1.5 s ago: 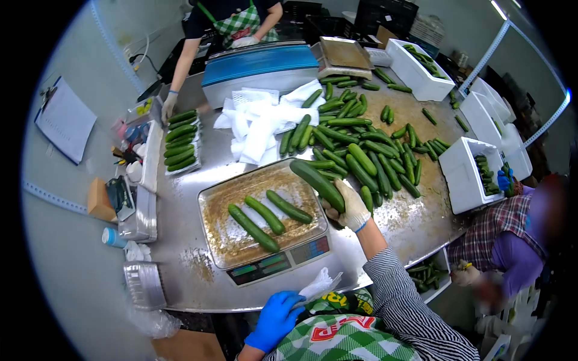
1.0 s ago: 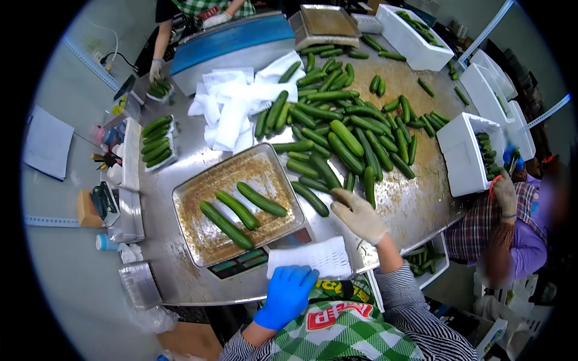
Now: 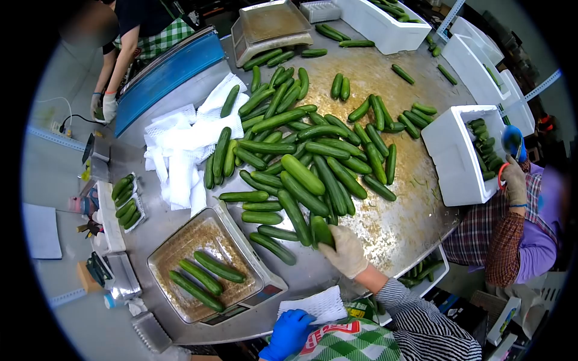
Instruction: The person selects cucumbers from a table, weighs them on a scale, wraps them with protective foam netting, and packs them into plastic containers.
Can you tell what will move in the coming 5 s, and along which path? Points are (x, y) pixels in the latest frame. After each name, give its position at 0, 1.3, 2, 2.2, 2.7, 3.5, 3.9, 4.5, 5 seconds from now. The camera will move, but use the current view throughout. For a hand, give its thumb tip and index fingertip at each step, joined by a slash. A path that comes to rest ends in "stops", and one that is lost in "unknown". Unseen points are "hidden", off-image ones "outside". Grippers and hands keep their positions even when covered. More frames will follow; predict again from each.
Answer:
white foam net on a clear plastic tray: (313, 306) (333, 296) (289, 333) (286, 348) outside (183, 349) (141, 334) (191, 278) (191, 279)
slim light green cucumber: (201, 276) (201, 276) (201, 276) (201, 276) (201, 276) (201, 276) (193, 285) (186, 271) (176, 302)
dark green cucumber: (219, 267) (219, 267) (219, 267) (219, 267) (219, 267) (219, 267) (206, 267) (217, 251) (206, 274)
dark green cucumber: hidden hidden (226, 250) (226, 250) (226, 250) (226, 250) (204, 249) (197, 234) (188, 265)
left hand: (314, 328)/(314, 321) (326, 318)/(325, 308) (303, 341)/(305, 334) (302, 351)/(303, 345) outside (201, 355)/(196, 352) (158, 341)/(149, 338) (204, 288)/(204, 283) (207, 292)/(204, 279)
right hand: (322, 245)/(329, 226) (360, 191)/(362, 185) (249, 302)/(243, 289) (290, 333)/(285, 322) (276, 343)/(273, 331) (202, 296)/(199, 266) (207, 299)/(189, 266) (211, 295)/(195, 252) (215, 291)/(198, 273)

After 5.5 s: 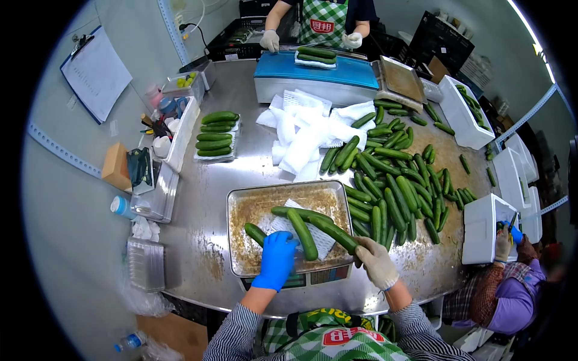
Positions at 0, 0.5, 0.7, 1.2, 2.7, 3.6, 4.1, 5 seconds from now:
long green cucumber: (265, 242) (265, 242) (265, 242) (265, 242) (265, 242) (255, 249) (286, 261) (303, 251)
slim light green cucumber: (303, 234) (303, 234) (305, 228) (293, 226) (295, 230) stops
dark green cucumber: (335, 235) (304, 243) (303, 243) (302, 246) (293, 243) stops
left hand: (293, 251)/(296, 244) (292, 251)/(293, 246) (292, 253)/(291, 248) (296, 254)/(295, 249) (291, 258)/(269, 216) (245, 250)/(246, 232) (284, 279)/(280, 244) (286, 263)/(283, 245)
right hand: (358, 250)/(352, 242) (324, 246)/(332, 230) (313, 247)/(317, 229) (309, 222)/(310, 209) (320, 245)/(334, 218) (276, 272)/(277, 255) (272, 279)/(283, 247) (315, 255)/(331, 235)

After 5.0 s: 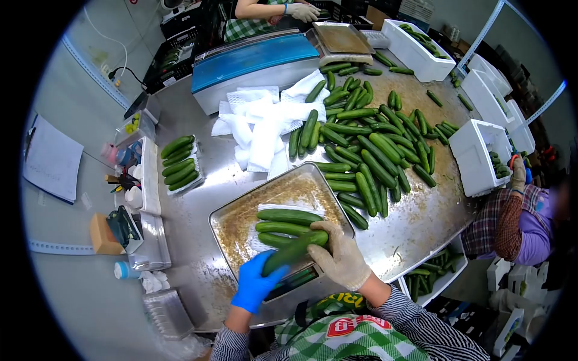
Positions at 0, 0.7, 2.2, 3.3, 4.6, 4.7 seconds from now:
long green cucumber: (294, 252) (287, 267) (343, 281) (420, 263) hidden hidden
left hand: (285, 267)/(276, 250) (278, 257)/(264, 244) (339, 265)/(334, 254) (406, 264)/(407, 251) (405, 249)/(402, 244) (407, 248)/(404, 244)
right hand: (308, 252)/(316, 225) (297, 285)/(298, 250) (387, 305)/(375, 284) (456, 263)/(453, 252) (407, 168)/(404, 166) (406, 166)/(404, 163)

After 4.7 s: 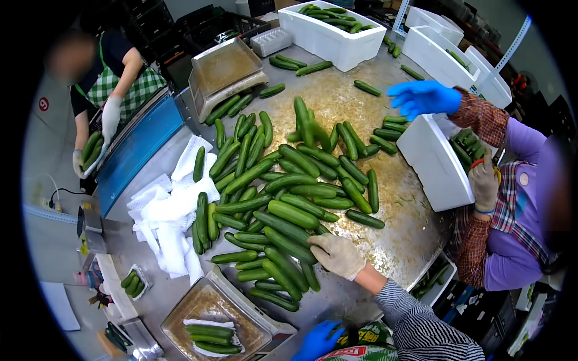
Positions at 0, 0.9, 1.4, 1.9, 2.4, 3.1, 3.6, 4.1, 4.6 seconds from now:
dark green cucumber: (217, 347) (217, 347) (217, 347) (217, 347) (217, 347) (217, 347) (216, 348) (217, 359) outside
thick green cucumber: hidden (314, 170) (278, 332) (212, 330) (216, 328) (214, 332) (213, 335) (215, 346) (212, 351)
left hand: (342, 330)/(340, 322) (323, 333)/(321, 323) (251, 342)/(240, 337) outside outside (198, 350)/(183, 338) (211, 355)/(199, 346) outside/(203, 359) outside/(191, 360)
right hand: (315, 248)/(313, 241) (304, 169)/(309, 160) outside/(263, 359) outside/(203, 356) (286, 347)/(283, 339) (225, 357)/(217, 346) (225, 356)/(220, 344) outside/(221, 355) outside/(222, 360)

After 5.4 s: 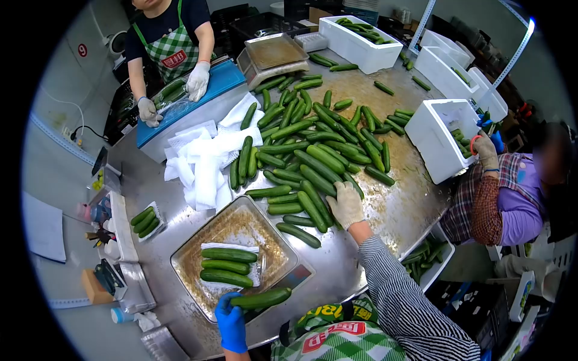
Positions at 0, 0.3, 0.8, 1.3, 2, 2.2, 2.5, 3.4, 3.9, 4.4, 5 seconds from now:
dark green cucumber: (261, 299) (288, 290) (319, 279) (318, 271) (318, 274) (311, 287) (287, 303) (321, 321) (291, 312) (298, 260) (321, 176)
thick light green cucumber: (312, 211) (312, 211) (312, 211) (305, 205) (307, 218) (289, 222) (256, 248) (219, 264) (219, 264) (228, 264) (289, 201)
left hand: (238, 307)/(234, 293) (266, 301)/(262, 286) (296, 288)/(292, 277) (300, 284)/(296, 275) (298, 289)/(295, 280) (289, 303)/(287, 292) (267, 322)/(264, 310) (302, 331)/(299, 319) (272, 319)/(272, 306) (225, 275)/(218, 254) (307, 205)/(294, 202)
right hand: (330, 197)/(338, 184) (338, 194)/(341, 189) (312, 198)/(323, 190) (312, 222)/(308, 205) (309, 220)/(294, 216) (284, 222)/(278, 215) (249, 234)/(251, 245) (316, 315)/(305, 296) (288, 330)/(287, 313) (297, 275)/(296, 266) (316, 187)/(304, 180)

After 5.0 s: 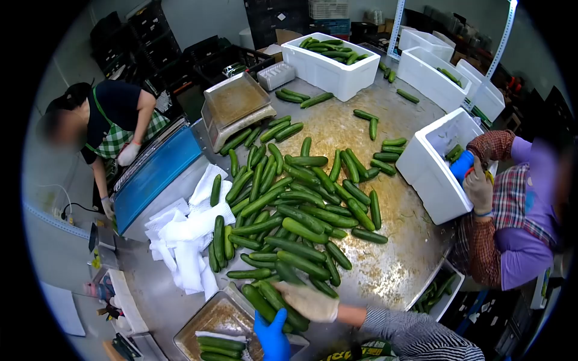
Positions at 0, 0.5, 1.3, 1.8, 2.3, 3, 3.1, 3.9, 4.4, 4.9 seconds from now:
thick light green cucumber: (262, 305) (254, 265) hidden hidden hidden hidden hidden hidden hidden hidden
thick dark green cucumber: hidden hidden (207, 341) (197, 350) (180, 346) (208, 350) (211, 350) (207, 357) (207, 357) (210, 353)
slender green cucumber: hidden (288, 132) (288, 132) (288, 132) (273, 129) (318, 305) (317, 323) (274, 358) (277, 351) (249, 339)
left hand: (280, 310)/(269, 301) (268, 262)/(258, 259) (208, 337)/(194, 335) (209, 356)/(191, 343) (189, 352)/(175, 345) (215, 360)/(200, 346) (220, 359)/(211, 347) outside outside/(182, 355) (195, 350)/(188, 338)
right hand: (283, 298)/(273, 282) (311, 150)/(313, 152) (294, 190)/(292, 183) (272, 167)/(271, 159) (268, 132)/(268, 126) (302, 298)/(290, 304) (302, 323)/(293, 322) outside outside (236, 360)/(241, 345)

